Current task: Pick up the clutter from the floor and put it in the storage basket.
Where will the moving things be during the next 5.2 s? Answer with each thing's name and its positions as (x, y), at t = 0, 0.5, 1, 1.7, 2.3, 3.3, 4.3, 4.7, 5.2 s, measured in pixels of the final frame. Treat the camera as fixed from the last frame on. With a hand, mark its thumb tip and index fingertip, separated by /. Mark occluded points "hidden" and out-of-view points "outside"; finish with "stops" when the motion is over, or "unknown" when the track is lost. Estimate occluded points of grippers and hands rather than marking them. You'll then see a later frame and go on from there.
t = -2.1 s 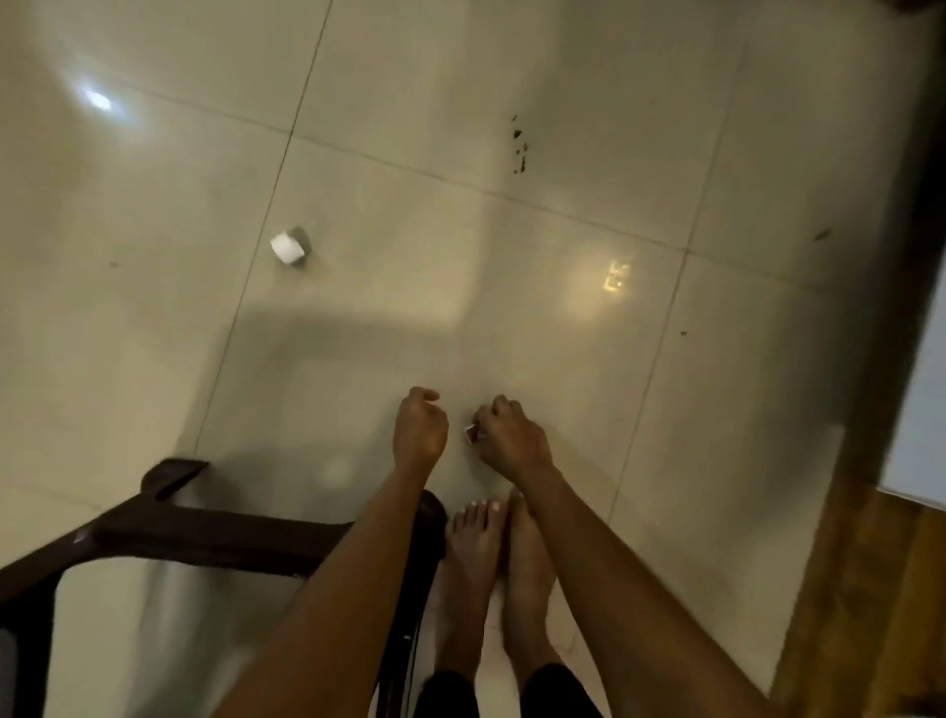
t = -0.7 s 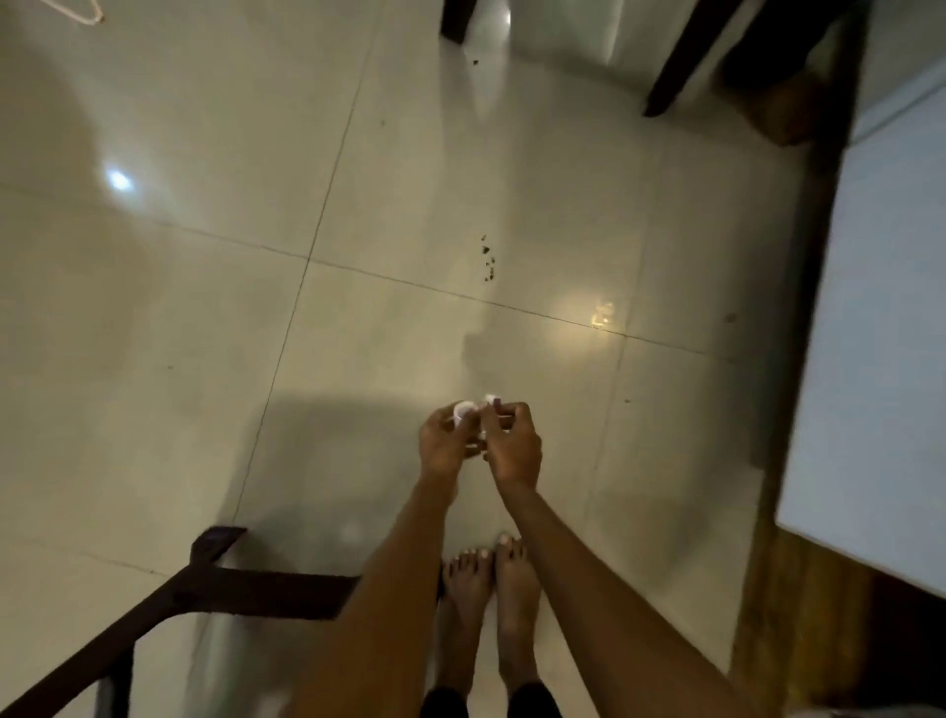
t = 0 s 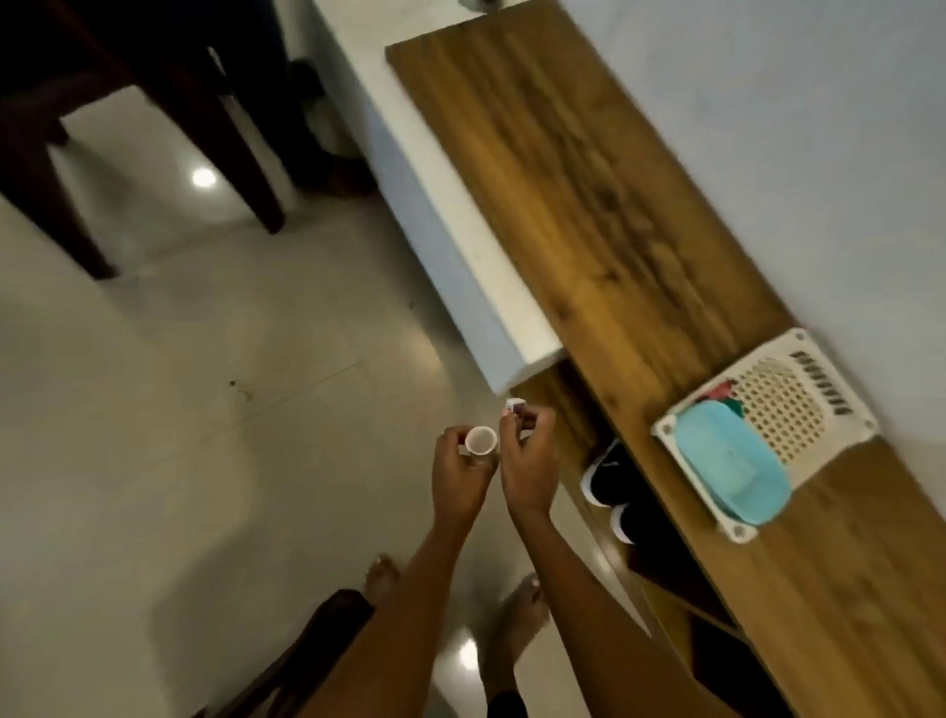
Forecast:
white tape roll: (480, 441) (770, 411) (770, 381) (766, 393) (755, 396) stops
small white and pink eraser: (514, 406) (824, 415) (772, 415) (754, 424) stops
left hand: (501, 454)/(481, 435) (785, 428)/(758, 396) (778, 395)/(774, 364) (776, 401)/(780, 371) (852, 518)/(849, 505) outside outside outside outside
right hand: (509, 411)/(518, 413) (827, 418)/(826, 421) (776, 407)/(770, 423) (805, 429)/(797, 433) (877, 535)/(869, 519) outside outside outside outside

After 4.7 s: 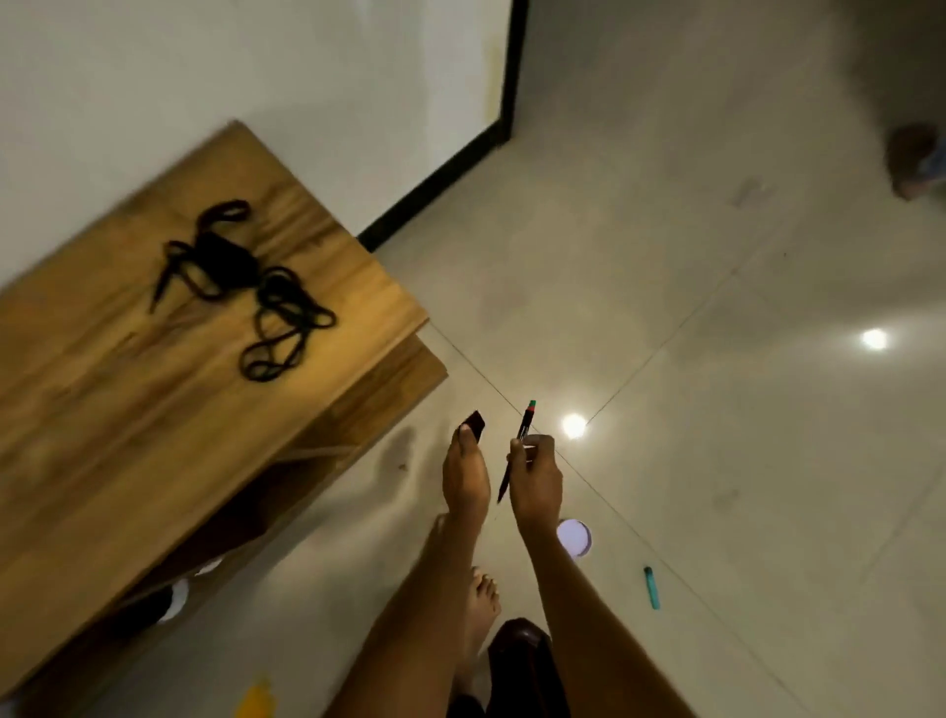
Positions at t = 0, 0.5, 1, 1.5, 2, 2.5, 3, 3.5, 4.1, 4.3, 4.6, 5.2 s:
flat dark brown piece: (471, 426) (96, 525) outside outside outside outside stops
black pen: (517, 449) (108, 527) outside outside outside stops
small teal tube: (652, 588) (652, 588) (652, 588) (652, 588) (652, 588) (652, 588) (652, 588) (652, 588) (657, 587) (650, 578) (615, 543) (596, 541)
left hand: (465, 426)/(474, 423) (58, 549)/(45, 547) outside outside outside outside (363, 566)/(369, 539) (654, 616)/(649, 595) (613, 568)/(619, 558) (594, 555)/(606, 548) (574, 565)/(583, 514) (581, 549)/(570, 490)
right hand: (519, 439)/(521, 445) (84, 541)/(128, 540) outside outside outside outside (377, 561)/(381, 555) (670, 631)/(658, 621) (651, 593)/(664, 592) (648, 584)/(653, 590) (611, 546)/(615, 550) (590, 547)/(599, 548)

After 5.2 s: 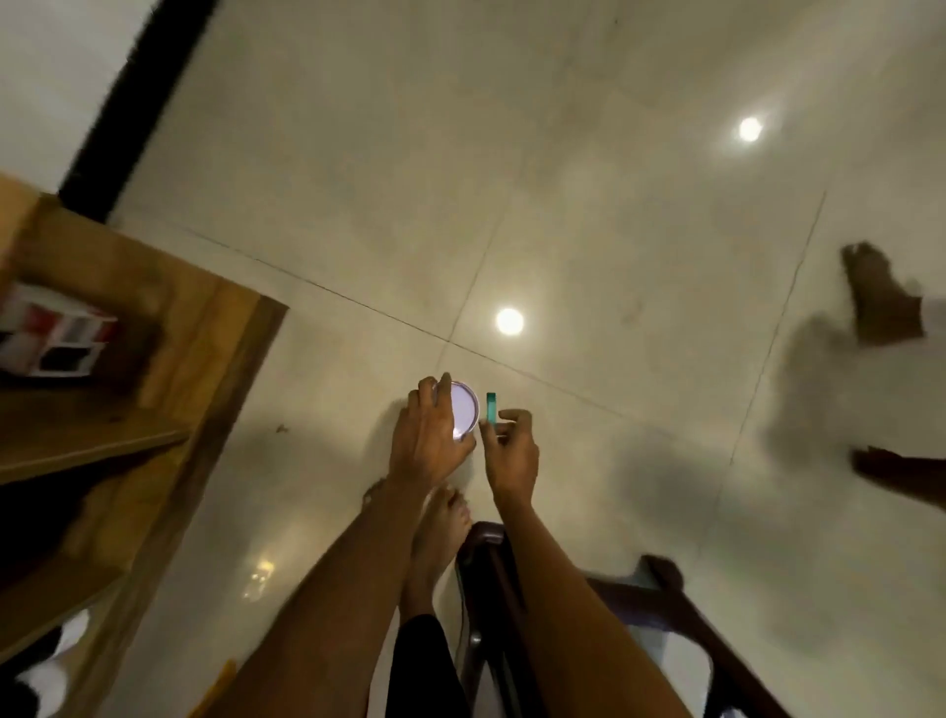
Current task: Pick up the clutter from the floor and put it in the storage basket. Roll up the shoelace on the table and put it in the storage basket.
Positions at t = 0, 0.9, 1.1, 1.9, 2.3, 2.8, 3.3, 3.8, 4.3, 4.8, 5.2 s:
round lavender lid: (455, 410) outside outside outside outside outside outside outside stops
small teal tube: (491, 410) outside outside outside outside outside outside outside outside stops
left hand: (476, 425)/(443, 367) outside outside outside outside outside outside outside outside outside unknown
right hand: (485, 419)/(498, 416) outside outside outside outside outside outside outside outside outside unknown

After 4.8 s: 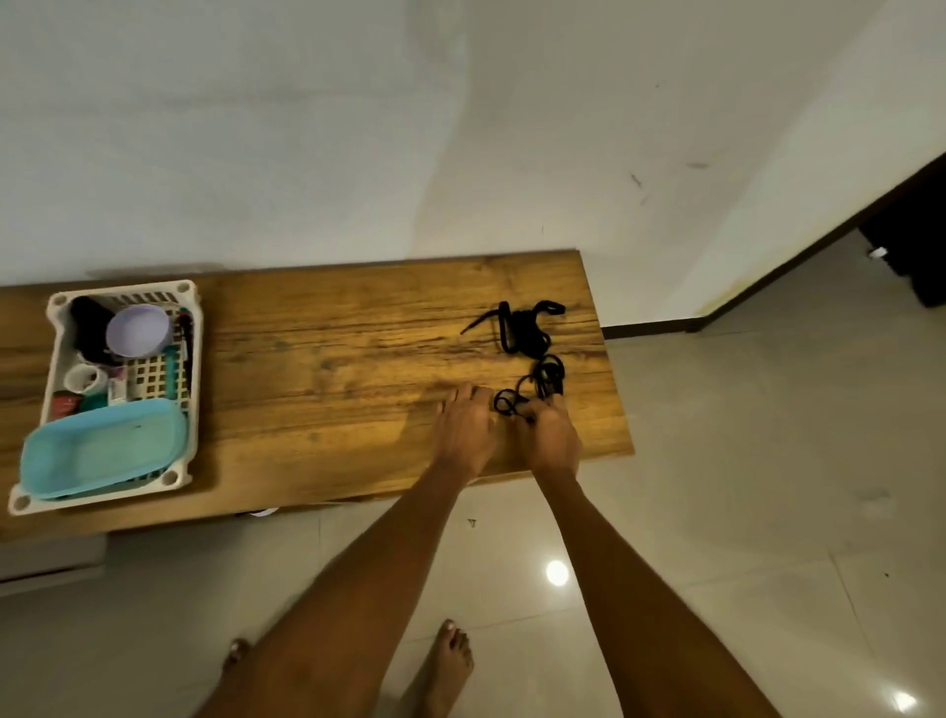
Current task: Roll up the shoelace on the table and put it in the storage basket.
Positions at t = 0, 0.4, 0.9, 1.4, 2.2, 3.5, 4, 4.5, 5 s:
black shoelace: (532, 385) (523, 318) hidden hidden hidden hidden hidden hidden hidden
left hand: (485, 411)/(490, 383) (505, 205)/(535, 184) unknown
right hand: (520, 416)/(522, 407) (588, 193)/(566, 215) unknown

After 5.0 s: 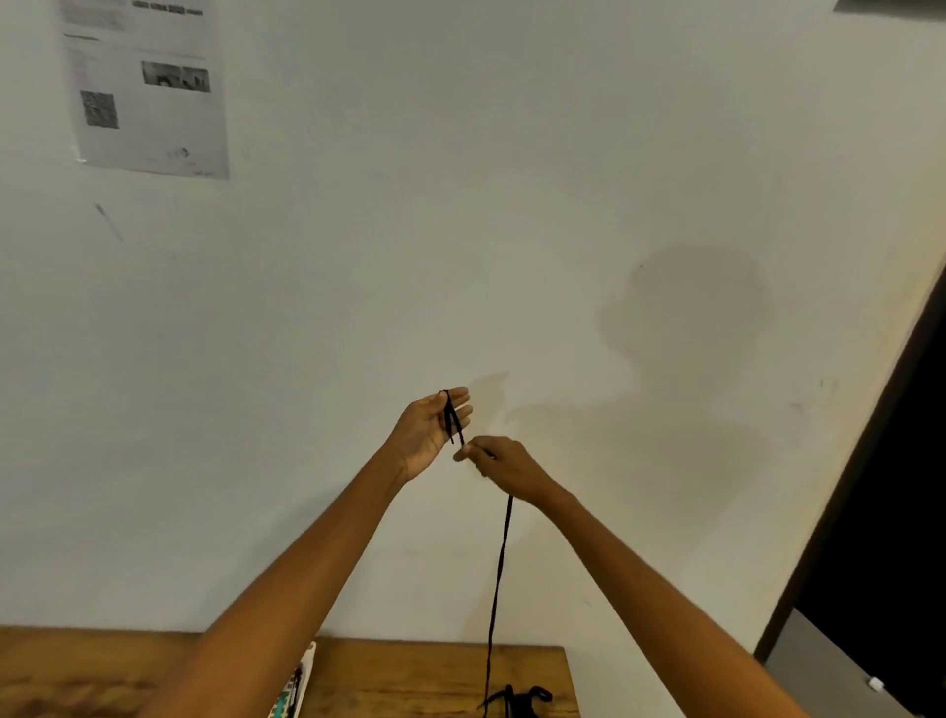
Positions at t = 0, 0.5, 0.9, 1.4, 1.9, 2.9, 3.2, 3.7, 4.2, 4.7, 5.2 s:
black shoelace: (454, 422) (467, 421) (447, 416) (458, 408) (458, 434) (485, 441) (472, 422) (467, 463) (462, 476) (448, 472) (439, 483)
left hand: (446, 395)/(468, 394) (460, 398)/(489, 400) (448, 393)/(464, 391) (448, 387)/(476, 383) (454, 410)/(484, 414) (482, 407)/(514, 429) (468, 396)/(486, 402) (476, 430)/(494, 452) (465, 441)/(459, 462) (452, 441)/(442, 458) (431, 453)/(444, 471)
right hand: (465, 447)/(459, 461) (482, 389)/(486, 408) (451, 424)/(453, 441) (484, 420)/(471, 426) (463, 367)/(471, 388) (473, 389)/(504, 406) (491, 411)/(492, 429) (472, 433)/(490, 452) (469, 439)/(457, 440) (461, 452)/(453, 441) (447, 470)/(446, 463)

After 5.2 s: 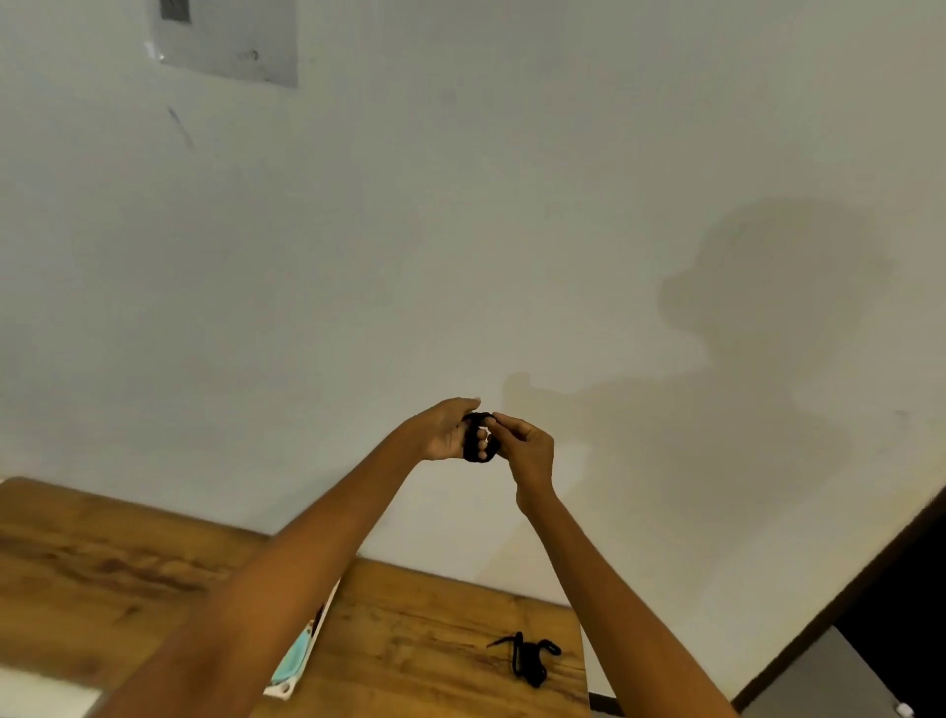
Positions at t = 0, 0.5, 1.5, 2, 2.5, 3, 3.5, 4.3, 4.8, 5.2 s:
black shoelace: (479, 437) (345, 542) (243, 658) stops
black shoelace: (528, 659) (528, 659) (528, 659) (528, 659) (528, 659) (526, 653) (527, 569) (527, 419) (531, 414) (550, 419)
left hand: (475, 405)/(486, 425) (341, 528)/(350, 527) (228, 640)/(231, 635) (251, 663)/(249, 645) (421, 660)/(423, 658) (515, 649)/(512, 654) (539, 535)/(538, 543) (533, 381)/(536, 395) (548, 361)/(544, 377) (528, 391)/(528, 395)
right hand: (490, 424)/(489, 417) (350, 522)/(350, 514) (256, 642)/(259, 643) (278, 635)/(277, 630) (434, 667)/(428, 664) (518, 669)/(524, 659) (540, 573)/(544, 552) (559, 365)/(556, 361) (541, 385)/(545, 369) (563, 412)/(560, 415)

